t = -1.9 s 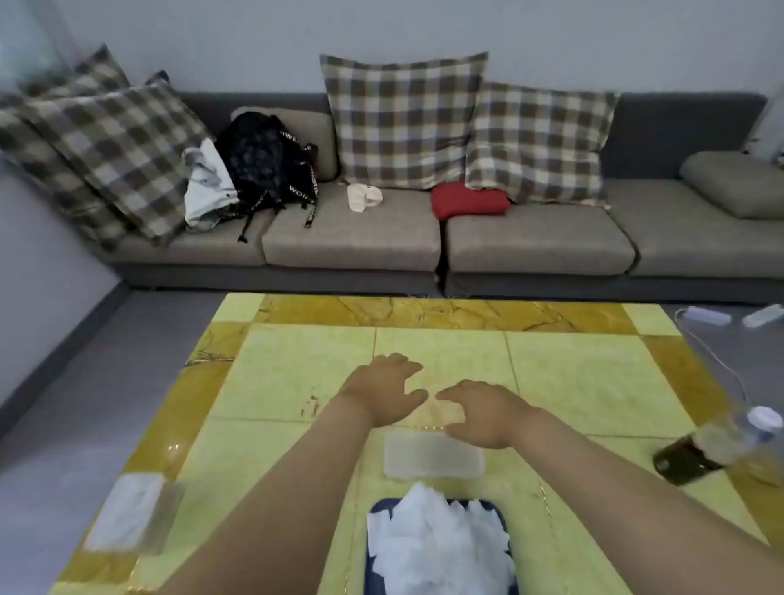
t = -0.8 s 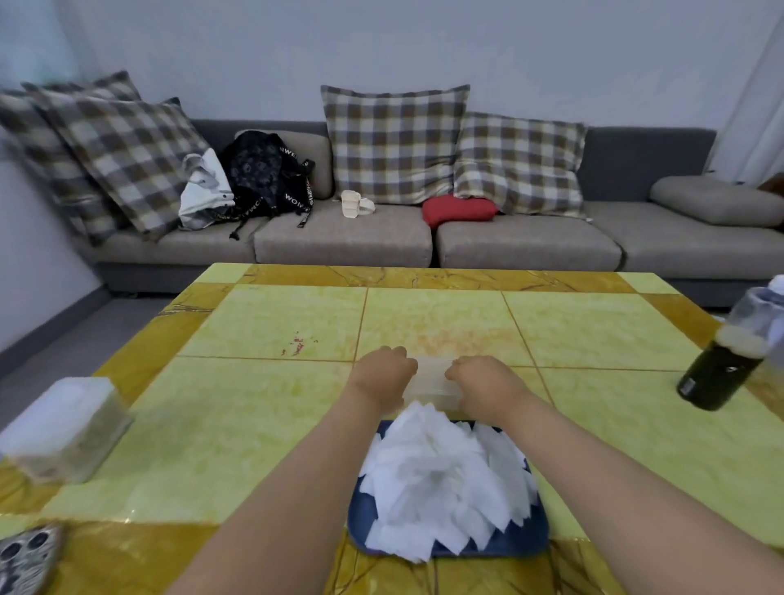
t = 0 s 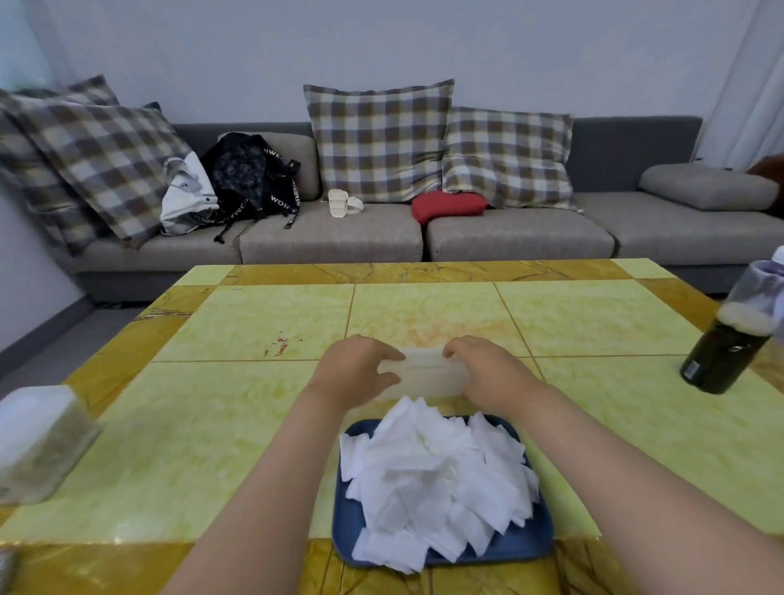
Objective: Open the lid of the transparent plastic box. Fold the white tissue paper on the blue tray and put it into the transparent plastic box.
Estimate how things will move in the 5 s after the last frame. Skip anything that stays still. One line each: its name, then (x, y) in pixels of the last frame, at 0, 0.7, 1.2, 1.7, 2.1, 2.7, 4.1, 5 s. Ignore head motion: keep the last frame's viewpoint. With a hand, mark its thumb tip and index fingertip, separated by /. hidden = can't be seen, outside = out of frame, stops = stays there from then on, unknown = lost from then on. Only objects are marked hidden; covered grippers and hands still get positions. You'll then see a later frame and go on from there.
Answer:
small stack of white tissues: hidden hidden hidden hidden hidden hidden (442, 430) (435, 404)
left hand: (396, 370)/(402, 349) (397, 394)/(361, 321) (395, 364)/(386, 337) (401, 362)/(395, 337) (419, 383)/(425, 370) (481, 462)/(479, 432) (417, 410)/(397, 433) (415, 403)/(420, 400)
right hand: (469, 379)/(443, 352) (464, 321)/(469, 318) (434, 367)/(441, 335) (431, 367)/(439, 334) (480, 398)/(464, 399) (507, 470)/(505, 459) (477, 437)/(464, 443) (441, 395)/(427, 365)

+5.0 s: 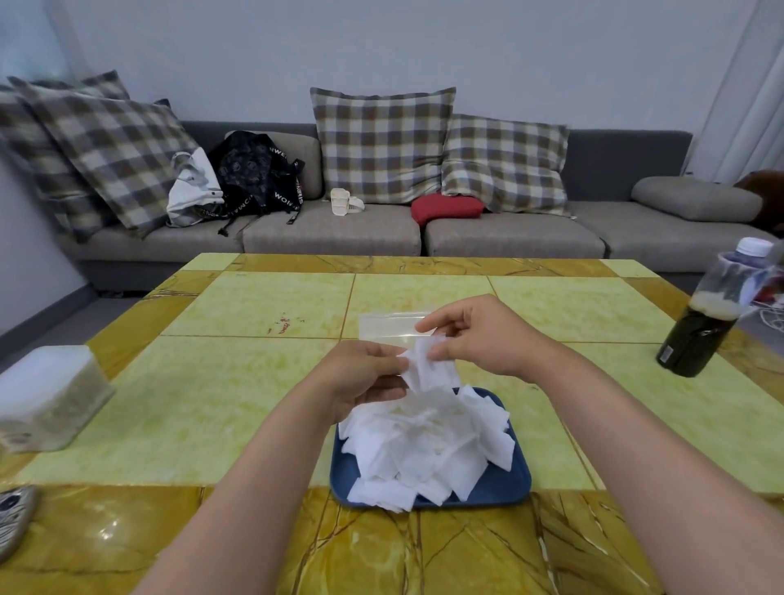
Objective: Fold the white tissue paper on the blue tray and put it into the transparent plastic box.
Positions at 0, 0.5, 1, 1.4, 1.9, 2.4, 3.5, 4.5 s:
small stack of white tissues: (428, 366) (435, 368) (436, 362) (438, 366) (454, 361) (419, 354) (434, 345) (421, 287)
left hand: (409, 365)/(413, 364) (428, 346)/(427, 356) (420, 361)/(426, 359) (425, 363)/(428, 364) (438, 352)/(451, 358) (408, 355)/(412, 354) (415, 343)/(429, 345) (364, 311)/(372, 314)
right hand: (433, 356)/(420, 330) (421, 358)/(418, 329) (492, 455)/(487, 428) (502, 400)/(503, 402) (450, 364)/(460, 361) (477, 410)/(466, 402) (438, 343)/(449, 345) (429, 282)/(430, 286)

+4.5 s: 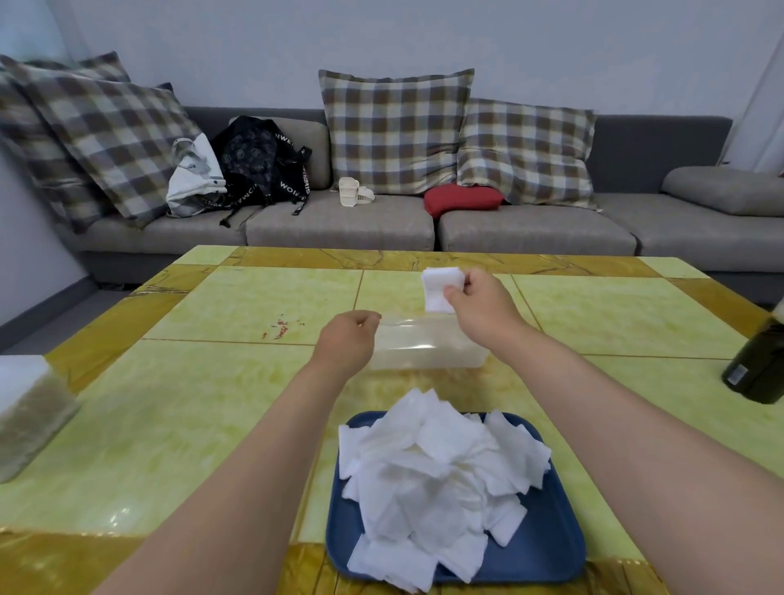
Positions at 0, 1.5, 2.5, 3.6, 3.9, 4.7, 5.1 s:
transparent plastic box with hinged lid: (423, 342) (426, 339) (443, 340) stops
small stack of white tissues: (441, 290) (390, 376) hidden hidden hidden hidden hidden
left hand: (373, 317)/(381, 320) (373, 360)/(380, 353) (400, 358)/(407, 344) (431, 370)/(442, 356) (426, 376)/(436, 364) (424, 380)/(428, 368) (438, 379)/(446, 362)
right hand: (450, 284)/(451, 288) (403, 368)/(403, 374) (453, 392)/(416, 388) (448, 344)/(453, 346) (451, 330)/(460, 336) (467, 321)/(471, 328) (449, 335)/(458, 345)

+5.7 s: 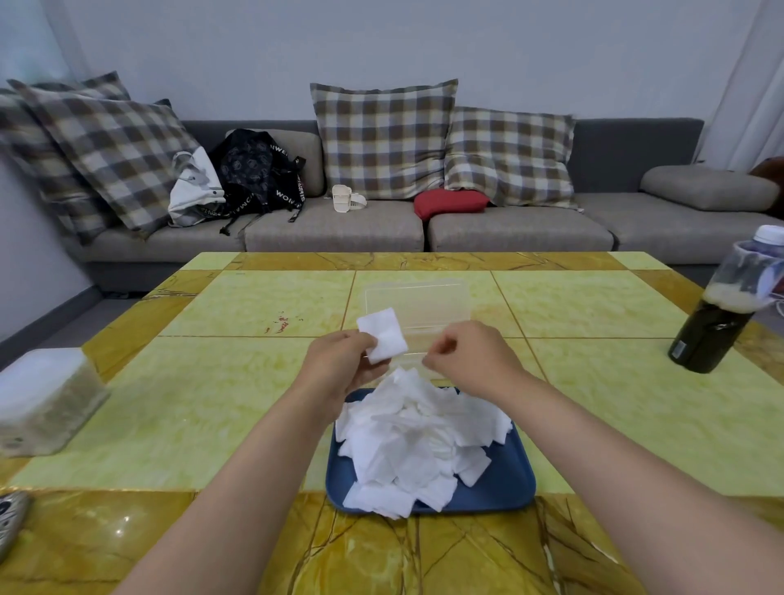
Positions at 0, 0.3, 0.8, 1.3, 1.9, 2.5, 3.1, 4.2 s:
small stack of white tissues: (382, 335) (381, 336) (376, 338) (407, 350) (407, 337) (404, 336) (404, 334) (410, 340)
left hand: (374, 344)/(376, 345) (371, 345)/(373, 346) (368, 342)/(374, 340) (392, 350)/(400, 352) (398, 342)/(404, 342) (399, 342)/(402, 346) (385, 343)/(386, 343) (392, 343)/(398, 348)
right hand: (421, 355)/(431, 359) (416, 405)/(446, 395) (433, 364)/(443, 373) (412, 352)/(406, 351) (424, 345)/(417, 341) (427, 319)/(433, 339) (427, 323)/(421, 328) (424, 325)/(429, 331)

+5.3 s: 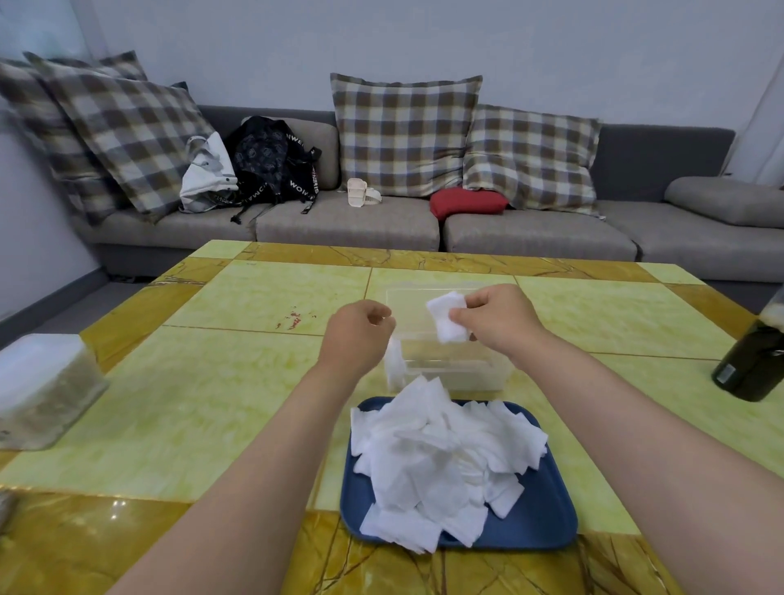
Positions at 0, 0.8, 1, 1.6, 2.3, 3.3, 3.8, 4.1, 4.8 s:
small stack of white tissues: (447, 317) (403, 354) (409, 362) (404, 354) stops
small stack of white tissues: hidden hidden hidden (418, 393) (451, 359) (452, 346) (451, 332) (447, 325) (452, 331)
left hand: (390, 317)/(389, 310) (391, 337)/(396, 323) (403, 348)/(410, 346) (406, 370)/(413, 355) (445, 359)/(447, 359) (439, 343)/(451, 353) (430, 348)/(442, 346) (420, 347)/(428, 343) (433, 341)/(445, 343)
right hand: (454, 314)/(453, 318) (427, 341)/(420, 361) (420, 357)/(416, 367) (442, 396)/(414, 387) (457, 360)/(450, 352) (450, 328)/(448, 330) (472, 306)/(469, 308) stops

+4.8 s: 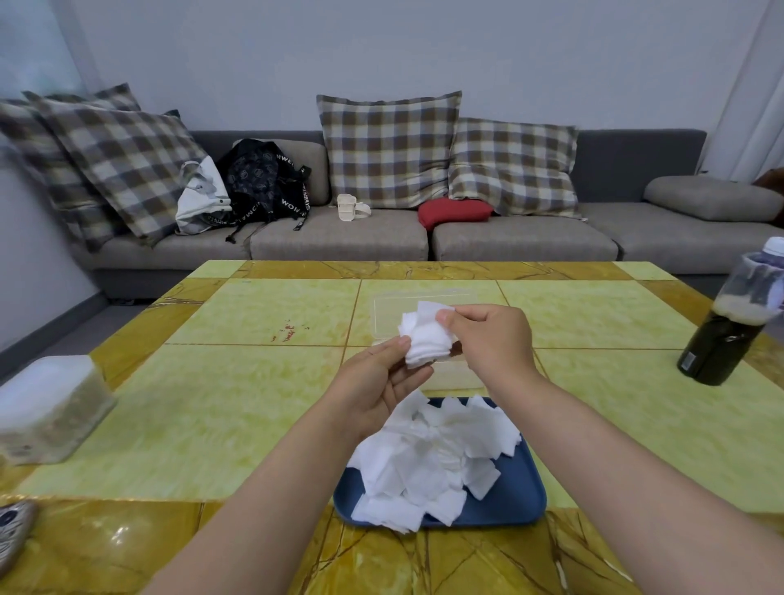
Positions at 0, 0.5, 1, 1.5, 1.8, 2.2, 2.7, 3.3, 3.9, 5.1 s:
small stack of white tissues: (428, 334) (430, 341) (425, 346) (421, 346) (419, 341) (424, 328) (395, 358) (408, 359) hidden hidden
left hand: (411, 343)/(423, 345) (412, 338)/(430, 339) (406, 332)/(419, 338) (398, 334)/(413, 339) (414, 337)/(415, 334) (373, 331)/(378, 323) (383, 353)/(384, 333) (401, 358)/(406, 335) (418, 365)/(427, 355) (408, 344)/(421, 351)
right hand: (444, 308)/(441, 312) (430, 323)/(439, 324) (422, 339)/(425, 331) (415, 338)/(422, 334) (415, 335)/(419, 333) (425, 326)/(429, 327) (400, 344)/(423, 354) (419, 354)/(411, 363) (449, 392)/(475, 395) (438, 354)/(436, 353)

